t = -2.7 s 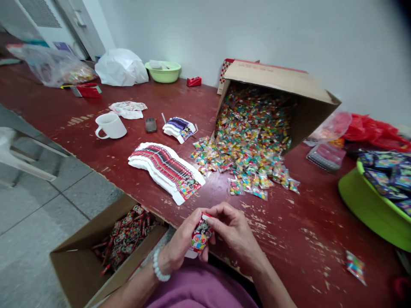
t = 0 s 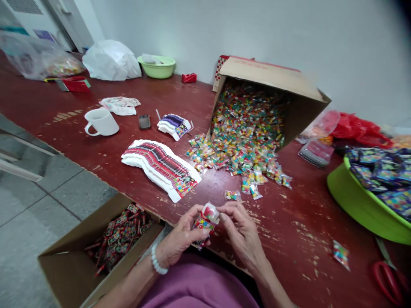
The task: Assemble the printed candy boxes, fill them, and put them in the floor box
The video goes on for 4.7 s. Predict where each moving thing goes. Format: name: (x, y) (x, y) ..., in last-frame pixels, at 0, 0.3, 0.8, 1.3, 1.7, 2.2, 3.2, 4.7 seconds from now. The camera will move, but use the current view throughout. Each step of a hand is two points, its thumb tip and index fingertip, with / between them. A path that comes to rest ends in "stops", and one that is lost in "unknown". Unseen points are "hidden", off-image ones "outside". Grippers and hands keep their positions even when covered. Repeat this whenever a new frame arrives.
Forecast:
red printed candy box: (204, 225) (201, 226) (197, 228) (198, 230) (196, 231) (192, 231) (192, 236) (173, 239)
left hand: (213, 232)/(213, 216) (211, 225)/(212, 214) (199, 207)/(206, 209) (201, 206)/(206, 207) (199, 206)/(209, 202) (198, 207)/(207, 208) (198, 209)/(209, 211) (177, 214)/(183, 209)
right hand: (223, 217)/(216, 214) (217, 222)/(210, 217) (211, 224)/(205, 214) (207, 219)/(208, 216) (209, 217)/(209, 219) (205, 218)/(211, 208) (203, 226)/(200, 229) (173, 251)/(174, 217)

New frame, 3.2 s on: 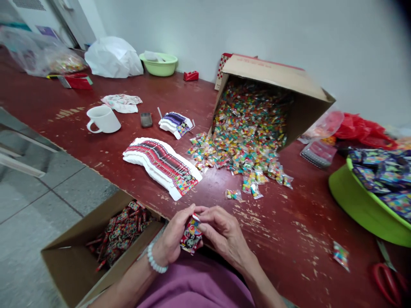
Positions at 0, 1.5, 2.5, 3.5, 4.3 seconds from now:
red printed candy box: (191, 234) (173, 237) hidden hidden hidden
red printed candy box: (186, 183) (186, 183) (185, 185) (190, 235) (204, 237)
left hand: (198, 207)/(209, 209) (177, 212)/(183, 207) (149, 205)/(152, 195) (207, 238)/(208, 239) (204, 225)/(202, 221)
right hand: (202, 224)/(200, 226) (172, 248)/(174, 215) (197, 179)/(201, 180) (199, 225)/(197, 224) (213, 215)/(212, 219)

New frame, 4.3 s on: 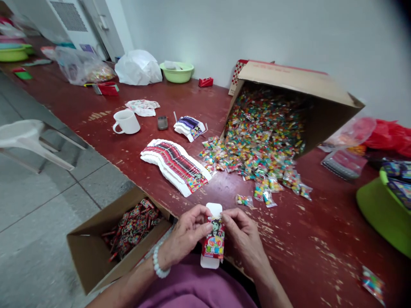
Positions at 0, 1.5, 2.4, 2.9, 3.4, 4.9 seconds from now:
red printed candy box: (213, 239) (210, 233) (209, 232) (208, 223) (206, 218) (206, 217)
left hand: (215, 226)/(213, 222) (209, 208)/(222, 209) (214, 212)/(223, 209) (212, 218)/(210, 207) (208, 219)/(208, 208) (212, 224)/(211, 212)
right hand: (223, 217)/(222, 221) (218, 216)/(220, 222) (215, 222)/(212, 221) (244, 203)/(244, 200) (252, 204)/(251, 198) (254, 205)/(256, 204)

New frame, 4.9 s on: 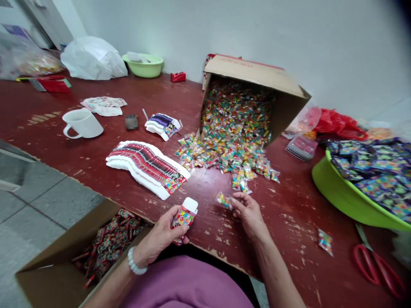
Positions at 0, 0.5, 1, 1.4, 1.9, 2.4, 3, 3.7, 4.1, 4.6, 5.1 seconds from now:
red printed candy box: (183, 219) (182, 222) (182, 221) (197, 230) (194, 236) (192, 234) (196, 236) (191, 239) (188, 236) (191, 233) hidden
clear packet of colorful candy: (224, 201) (268, 211) (275, 212) stops
clear packet of colorful candy: hidden (246, 187) (245, 188) (208, 222) hidden hidden hidden hidden hidden hidden hidden
left hand: (191, 225)/(191, 212) (192, 224)/(189, 216) (191, 225)/(189, 215) (202, 242)/(207, 225) (203, 222)/(207, 222) (198, 215)/(195, 217) (198, 212)/(201, 209) (197, 217)/(202, 217) (191, 215)/(195, 208) (190, 215)/(195, 210) (104, 229)/(101, 222)
right hand: (231, 198)/(234, 196) (269, 200)/(269, 198) (247, 188)/(249, 189) (217, 221)/(211, 222) (206, 219)/(201, 220) (203, 224)/(204, 218) (205, 220)/(204, 222) (201, 222)/(197, 225) (183, 254)/(192, 217) (181, 251)/(186, 211) (191, 189)/(193, 180)

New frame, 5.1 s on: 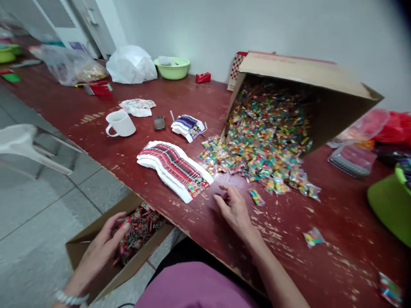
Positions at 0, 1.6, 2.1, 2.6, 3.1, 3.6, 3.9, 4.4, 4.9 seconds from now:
red printed candy box: (198, 186) (209, 252) (213, 236) (220, 233) (219, 249) (213, 245) (215, 244) (217, 242) (207, 221)
clear packet of colorful candy: (256, 197) (256, 197) (256, 197) (256, 197) (256, 197) (256, 197) (256, 197) (256, 197) (247, 204)
left hand: (134, 223)/(131, 215) (215, 276)/(231, 267) (232, 245)/(229, 252) (225, 234)/(217, 211) (223, 236)/(219, 229) (214, 217)/(228, 224) (217, 219)/(230, 224) (223, 229)/(227, 222) (210, 214)/(205, 202)

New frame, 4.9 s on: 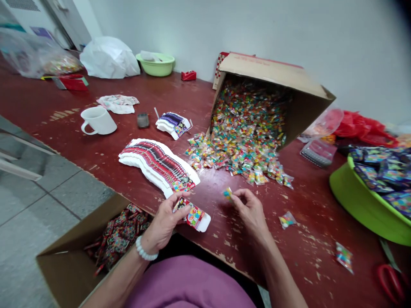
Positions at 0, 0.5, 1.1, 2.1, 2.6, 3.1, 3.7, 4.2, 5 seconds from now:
red printed candy box: (191, 214) (203, 223) (194, 220) (195, 234) (197, 234) (189, 234) hidden hidden hidden
red printed candy box: (184, 184) (184, 184) (184, 184) (184, 184) (184, 184) (184, 184) (184, 184) (183, 189) (189, 223)
clear packet of colorful candy: (229, 195) (215, 212) hidden hidden hidden hidden hidden hidden hidden
left hand: (193, 207)/(189, 196) (203, 232)/(201, 216) (193, 200)/(205, 206) (196, 205)/(208, 207) (197, 204)/(215, 211) (193, 212)/(203, 209) (159, 201)/(158, 187) (176, 197)/(170, 185) (201, 236)/(203, 230)
right hand: (230, 195)/(232, 199) (214, 210)/(216, 205) (214, 213)/(215, 208) (208, 219)/(205, 222) (203, 219)/(205, 224) (184, 251)/(192, 215) (191, 190)/(197, 181) (195, 182)/(199, 183) (202, 206)/(200, 193)

